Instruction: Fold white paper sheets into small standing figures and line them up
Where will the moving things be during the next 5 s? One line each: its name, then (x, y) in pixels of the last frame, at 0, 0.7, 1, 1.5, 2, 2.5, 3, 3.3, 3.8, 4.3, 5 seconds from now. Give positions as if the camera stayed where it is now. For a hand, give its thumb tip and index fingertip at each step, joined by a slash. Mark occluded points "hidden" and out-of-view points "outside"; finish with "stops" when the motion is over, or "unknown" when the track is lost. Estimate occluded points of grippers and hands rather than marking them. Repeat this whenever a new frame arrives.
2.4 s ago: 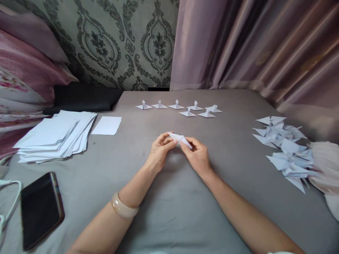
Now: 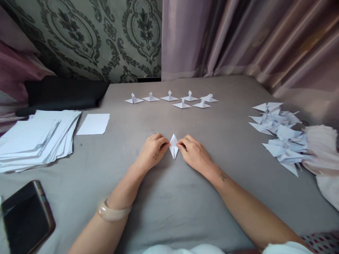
white folded paper figure: (174, 146) (174, 145) (174, 145) (175, 145) (173, 139) (173, 141) (174, 145) (175, 140) (179, 139) (183, 149) (183, 151)
left hand: (169, 144)/(169, 146) (169, 144)/(169, 146) (170, 144)/(168, 146) (172, 145)/(174, 146) (175, 152)/(174, 150) (176, 158)/(177, 153) (169, 146)/(170, 145) (169, 140)/(170, 143) (175, 149)/(174, 148) (177, 152)/(175, 142) (178, 153)/(178, 147)
right hand: (179, 145)/(178, 146) (178, 143)/(179, 145) (178, 143)/(179, 146) (178, 143)/(180, 145) (178, 150)/(170, 145) (179, 153)/(170, 149) (181, 151)/(173, 147) (182, 143)/(183, 137) (186, 147)/(187, 145) (186, 148)/(183, 148) (186, 149)/(180, 150)

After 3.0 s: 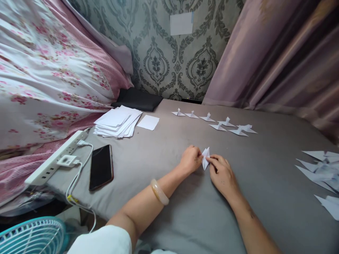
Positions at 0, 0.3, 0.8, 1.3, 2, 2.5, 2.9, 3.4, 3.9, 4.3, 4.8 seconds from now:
white folded paper figure: (206, 157) (210, 152) (217, 150) (220, 159) (220, 160) (215, 158) (215, 159) (216, 158) (215, 159) (213, 160) (211, 160)
left hand: (201, 156)/(202, 157) (205, 150)/(204, 153) (213, 157)/(211, 156) (215, 159)/(214, 151) (216, 159)/(216, 156) (216, 160)/(213, 159) (218, 161)/(213, 161) (217, 160)/(211, 155) (217, 159)/(212, 153) (216, 160)/(215, 158) (216, 158)/(214, 160)
right hand: (212, 164)/(204, 159) (217, 156)/(217, 152) (223, 158)/(223, 158) (223, 158)/(219, 159) (223, 160)/(217, 160) (216, 161)/(214, 161) (218, 164)/(214, 161) (216, 160)/(214, 159) (217, 160)/(211, 157) (213, 161)/(212, 163) (211, 161)/(212, 165)

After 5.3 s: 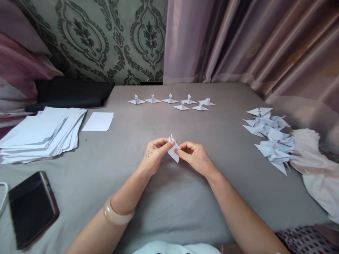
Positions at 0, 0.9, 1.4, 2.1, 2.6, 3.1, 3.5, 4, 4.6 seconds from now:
left hand: (175, 142)/(175, 143) (172, 139)/(170, 147) (178, 145)/(175, 148) (175, 145)/(174, 150) (173, 149)/(178, 149) (170, 149)/(176, 150) (170, 153)/(175, 150) (170, 149)/(173, 152) (170, 148)/(172, 151)
right hand: (175, 151)/(177, 153) (174, 153)/(177, 157) (176, 149)/(179, 151) (179, 146)/(179, 150) (178, 149)/(175, 145) (182, 150)/(176, 149) (181, 154)/(176, 150) (181, 151)/(179, 149) (181, 149)/(179, 151)

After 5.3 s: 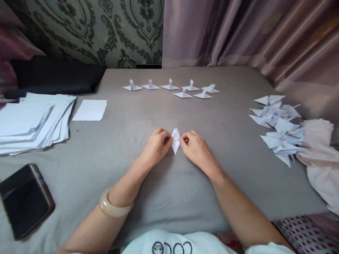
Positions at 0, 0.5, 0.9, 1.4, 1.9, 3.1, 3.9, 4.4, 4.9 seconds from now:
white folded paper figure: (176, 141) (176, 141) (176, 140) (174, 141) (175, 141) (179, 132) (175, 137) stops
left hand: (171, 139)/(171, 143) (171, 140)/(170, 141) (170, 139)/(171, 142) (161, 140)/(168, 138) (170, 139)/(169, 137) (181, 136)/(179, 134) (171, 142)/(174, 143) (170, 140)/(171, 141) (170, 139)/(171, 140)
right hand: (181, 139)/(181, 142) (181, 138)/(183, 141) (183, 138)/(179, 138) (181, 146)/(173, 145) (183, 145)/(177, 144) (183, 137)/(186, 132) (182, 142)/(178, 142) (182, 138)/(178, 141) (181, 138)/(179, 142)

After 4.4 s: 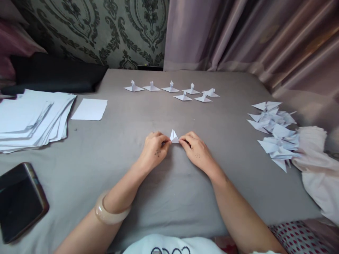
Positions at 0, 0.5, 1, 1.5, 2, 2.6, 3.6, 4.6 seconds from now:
left hand: (170, 142)/(171, 143) (170, 141)/(170, 142) (168, 142)/(170, 143) (169, 140)/(169, 144) (169, 141)/(168, 143) (170, 148)/(172, 147) (148, 159)/(158, 152) (162, 151)/(176, 142)
right hand: (182, 140)/(178, 143) (181, 141)/(179, 144) (180, 140)/(179, 143) (178, 139)/(179, 143) (178, 140)/(180, 143) (178, 147)/(172, 142) (181, 149)/(172, 143) (181, 151)/(172, 145)

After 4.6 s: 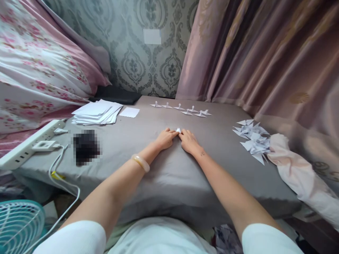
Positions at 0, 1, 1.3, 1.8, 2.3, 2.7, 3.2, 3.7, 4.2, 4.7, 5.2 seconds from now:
left hand: (170, 138)/(180, 134) (176, 131)/(176, 129) (176, 132)/(176, 128) (176, 134)/(176, 128) (177, 133)/(178, 135) (176, 135)/(176, 136) (177, 133)/(174, 136) (175, 133)/(178, 130) (176, 133)/(176, 131) (178, 133)/(179, 134) (181, 132)/(180, 134)
right hand: (183, 138)/(177, 137) (182, 135)/(177, 135) (183, 137)/(179, 138) (180, 135)/(183, 129) (181, 135)/(178, 136) (181, 135)/(180, 136) (181, 134)/(181, 137) (190, 131)/(187, 128) (188, 133)/(184, 130) (184, 136)/(182, 136) (184, 133)/(183, 131)

